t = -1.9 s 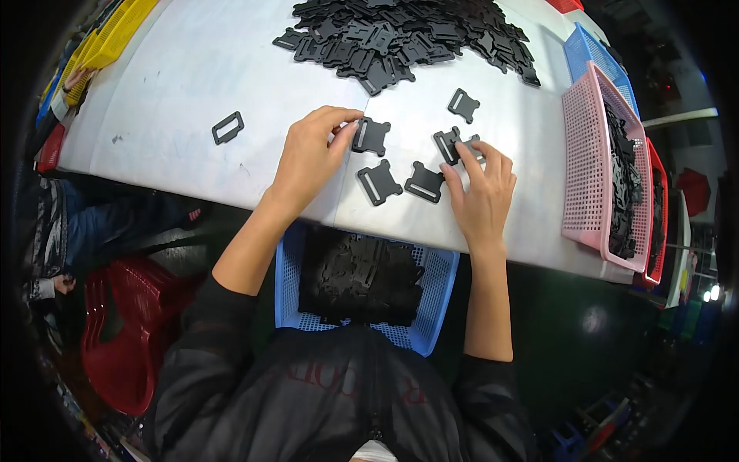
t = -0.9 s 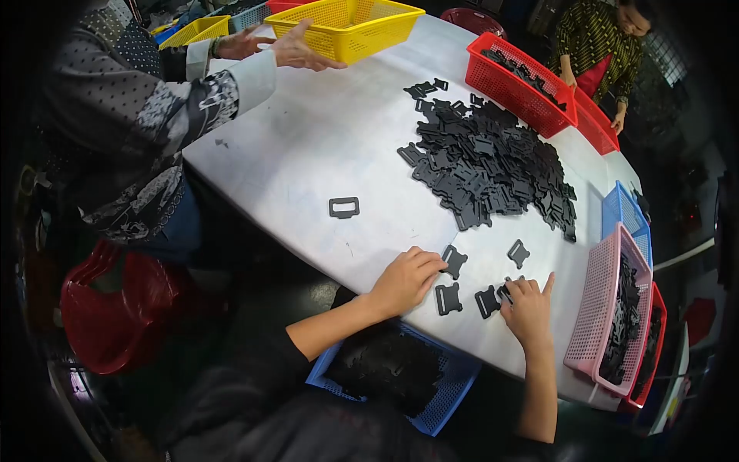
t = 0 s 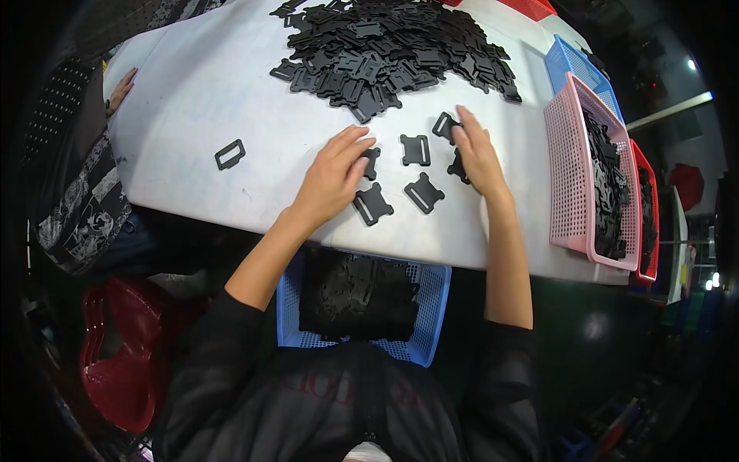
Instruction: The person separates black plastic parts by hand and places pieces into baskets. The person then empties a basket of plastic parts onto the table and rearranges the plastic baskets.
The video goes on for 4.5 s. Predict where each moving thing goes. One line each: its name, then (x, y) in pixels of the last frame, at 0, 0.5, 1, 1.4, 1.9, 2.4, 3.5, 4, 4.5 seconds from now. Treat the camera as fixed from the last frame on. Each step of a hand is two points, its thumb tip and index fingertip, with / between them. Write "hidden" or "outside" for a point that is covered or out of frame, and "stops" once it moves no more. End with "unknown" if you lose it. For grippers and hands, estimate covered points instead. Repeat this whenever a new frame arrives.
blue plastic basket: (363, 303) (363, 303) (363, 303) (363, 303) (363, 303) (363, 303) (363, 303) (356, 294) (376, 313)
black plastic buckle: hidden hidden hidden (404, 149) (407, 150) (404, 145) (376, 169) stops
black plastic buckle: hidden hidden hidden hidden hidden (451, 157) (416, 160) (424, 159) (424, 159)
black plastic buckle: hidden hidden hidden hidden (459, 128) (464, 132) (476, 157) stops
left hand: (362, 161)/(370, 139) (369, 258)/(380, 233) (321, 50)/(306, 37) (403, 114)/(396, 89) (389, 105)/(391, 83) (437, 182)/(442, 152) (351, 145)/(357, 129) (293, 298)/(290, 271) (272, 328)/(287, 271)
right hand: (453, 133)/(456, 111) (395, 271)/(399, 241) (384, 435)/(429, 456) outside (630, 428)/outside (462, 144)/(474, 112) (424, 169)/(430, 159) (420, 306)/(439, 294) (468, 364)/(479, 341)

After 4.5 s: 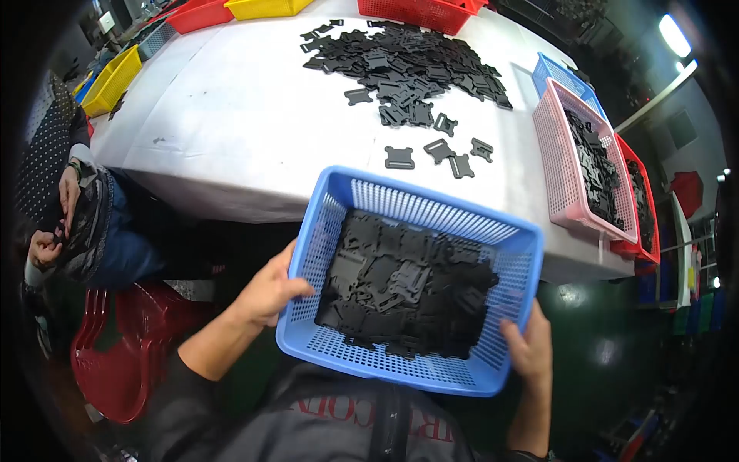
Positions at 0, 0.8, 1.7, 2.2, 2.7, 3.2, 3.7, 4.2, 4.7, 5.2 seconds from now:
blue plastic basket: (410, 283) (475, 14) outside outside outside (505, 44) stops
pink plastic basket: (584, 164) (584, 164) (584, 164) (584, 164) (584, 164) (584, 164) (590, 162) (585, 170) (541, 7) (222, 15)
heap of black plastic buckles: (595, 170) (595, 170) (595, 170) (595, 170) (595, 170) (595, 170) (588, 164) (585, 172) (540, 20) (218, 13)
left hand: (310, 293)/(325, 240) (340, 50)/(336, 45) (333, 70)/(322, 58) (333, 70)/(323, 60) (331, 70)/(323, 56) (417, 41)/(417, 24) (574, 101)/(566, 92) (563, 105)/(551, 100) outside (157, 24)/(150, 32)
right hand: (504, 321)/(510, 299) (563, 8)/(546, 13) outside outside outside (526, 38)/(538, 70) (605, 238)/(603, 254) (611, 259)/(610, 259) (650, 101)/(642, 99) outside

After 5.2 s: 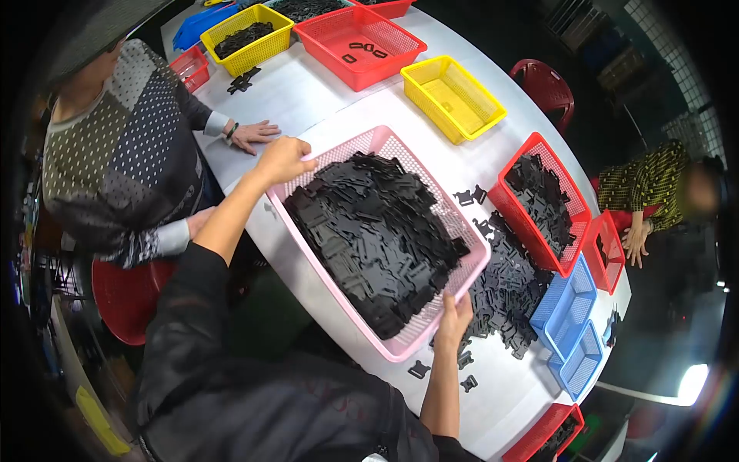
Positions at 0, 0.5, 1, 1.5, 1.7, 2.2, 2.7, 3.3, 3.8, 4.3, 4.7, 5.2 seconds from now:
pink plastic basket: (376, 243) (343, 194) (341, 184) (334, 193) (337, 198) (350, 181) (352, 187) (359, 184) (370, 174) (389, 162) (376, 166) (367, 167)
heap of black plastic buckles: (374, 240) (343, 192) (343, 180) (341, 187) (344, 190) (365, 170) (385, 168) (405, 155) (435, 136) (447, 134) stops
left hand: (314, 168)/(304, 161) (290, 121)/(284, 115) (290, 99)/(291, 115) (269, 139)/(277, 143) (258, 135)/(263, 137) (305, 83)/(305, 83) (416, 104)/(442, 108) (476, 87)/(484, 87) (368, 62)/(376, 61) (322, 111)/(325, 115) (281, 143)/(292, 143) (283, 140)/(281, 136)
right hand: (446, 293)/(452, 284) (422, 237)/(415, 232) (428, 230)/(419, 226) (437, 213)/(433, 211) (437, 214)/(428, 211) (442, 205)/(431, 206) (444, 212)/(432, 210) (445, 207)/(432, 206) (442, 221)/(423, 202) (440, 212)/(418, 204) (427, 214)/(404, 206) (389, 230)/(362, 237)

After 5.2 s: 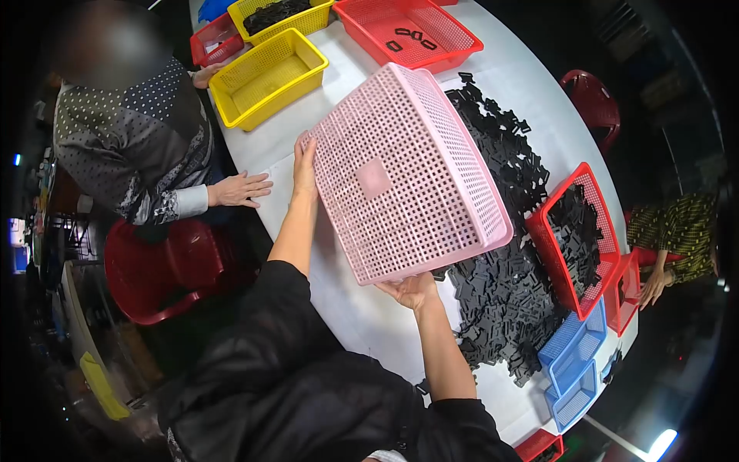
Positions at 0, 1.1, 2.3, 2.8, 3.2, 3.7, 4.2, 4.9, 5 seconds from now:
pink plastic basket: (404, 179) (408, 185) (577, 90) (556, 105) (533, 113) (542, 108) (553, 112) stops
heap of black plastic buckles: (497, 156) (497, 156) (497, 156) (497, 156) (497, 156) (497, 156) (497, 156) (459, 158) (457, 161)
left hand: (312, 139)/(310, 131) (330, 122)/(313, 118) (526, 77)/(528, 42) (522, 107)/(526, 108) (496, 116)/(500, 118) (494, 80)/(506, 80) (484, 92)/(486, 82) (477, 143)/(481, 139) (475, 149)/(478, 144)
right hand: (419, 251)/(389, 254) (415, 263)/(378, 277) (578, 132)/(578, 120) (545, 146)/(540, 137) (526, 162)/(517, 149) (541, 156)/(533, 142) (532, 114)/(535, 112) (485, 148)/(490, 139) (482, 154)/(488, 145)

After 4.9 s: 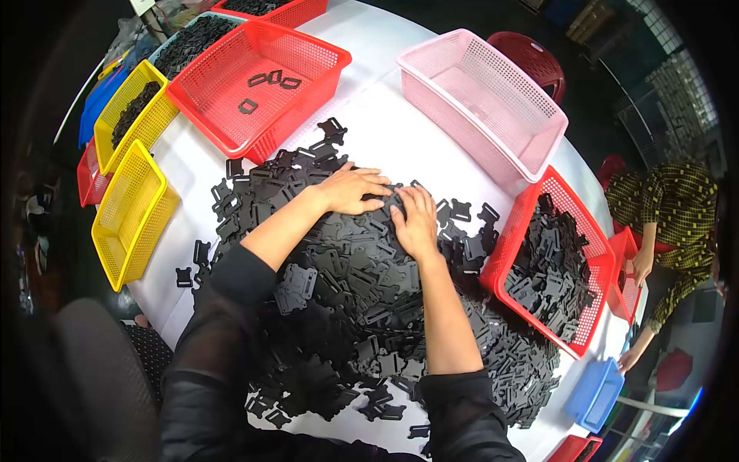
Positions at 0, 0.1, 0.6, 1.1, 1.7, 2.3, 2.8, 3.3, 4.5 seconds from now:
pink plastic basket: (483, 106) (483, 106) (483, 106) (483, 106) (439, 139) (431, 142) (442, 143) stops
heap of black plastic buckles: (341, 271) (339, 276) (365, 270) (364, 274) (336, 278) (318, 274) stops
left hand: (380, 208)/(385, 195) (377, 220)/(383, 206) (461, 202)/(468, 192) (460, 250)/(476, 245) (437, 286)/(458, 276) (436, 397)/(461, 378) (298, 415)/(321, 403) (456, 339)/(468, 325) (453, 326)/(463, 315)
right hand: (393, 210)/(399, 192) (390, 222)/(396, 203) (397, 236)/(396, 220) (473, 195)/(489, 169) (443, 204)/(441, 192) (425, 222)/(421, 201) (555, 252)/(552, 241) unknown

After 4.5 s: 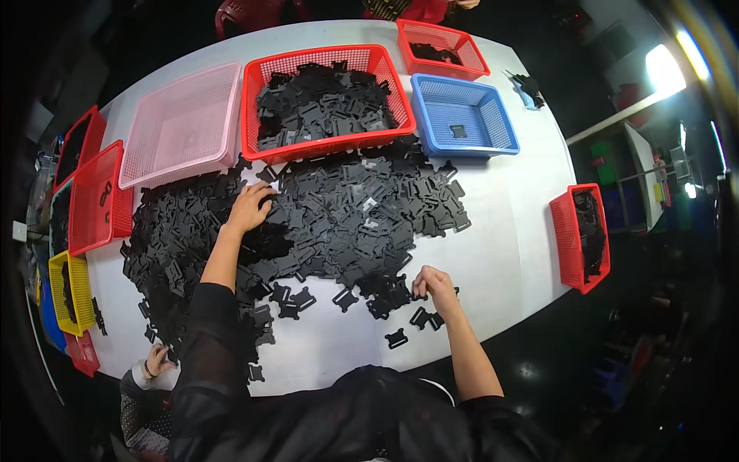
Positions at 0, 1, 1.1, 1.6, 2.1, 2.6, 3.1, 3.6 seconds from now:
blue plastic basket: (462, 118) (478, 115) (488, 107) (575, 178) (493, 139) (488, 127) stops
blue plastic basket: hidden (507, 143) (507, 143) (514, 101) (578, 105) (514, 221) (524, 258) (629, 339)
left hand: (270, 205)/(273, 193) (461, 165)/(462, 148) (463, 154)/(462, 135) (476, 129)/(479, 120) (516, 154)/(532, 136) (463, 285)/(483, 272) (465, 266)/(493, 249) (636, 320)/(638, 318)
right hand: (424, 267)/(417, 285) (490, 146)/(496, 139) (503, 141)/(507, 134) (586, 223)/(585, 219) (502, 164)/(497, 158) (528, 250)/(531, 238) (524, 362)/(524, 358) (577, 358)/(579, 353)

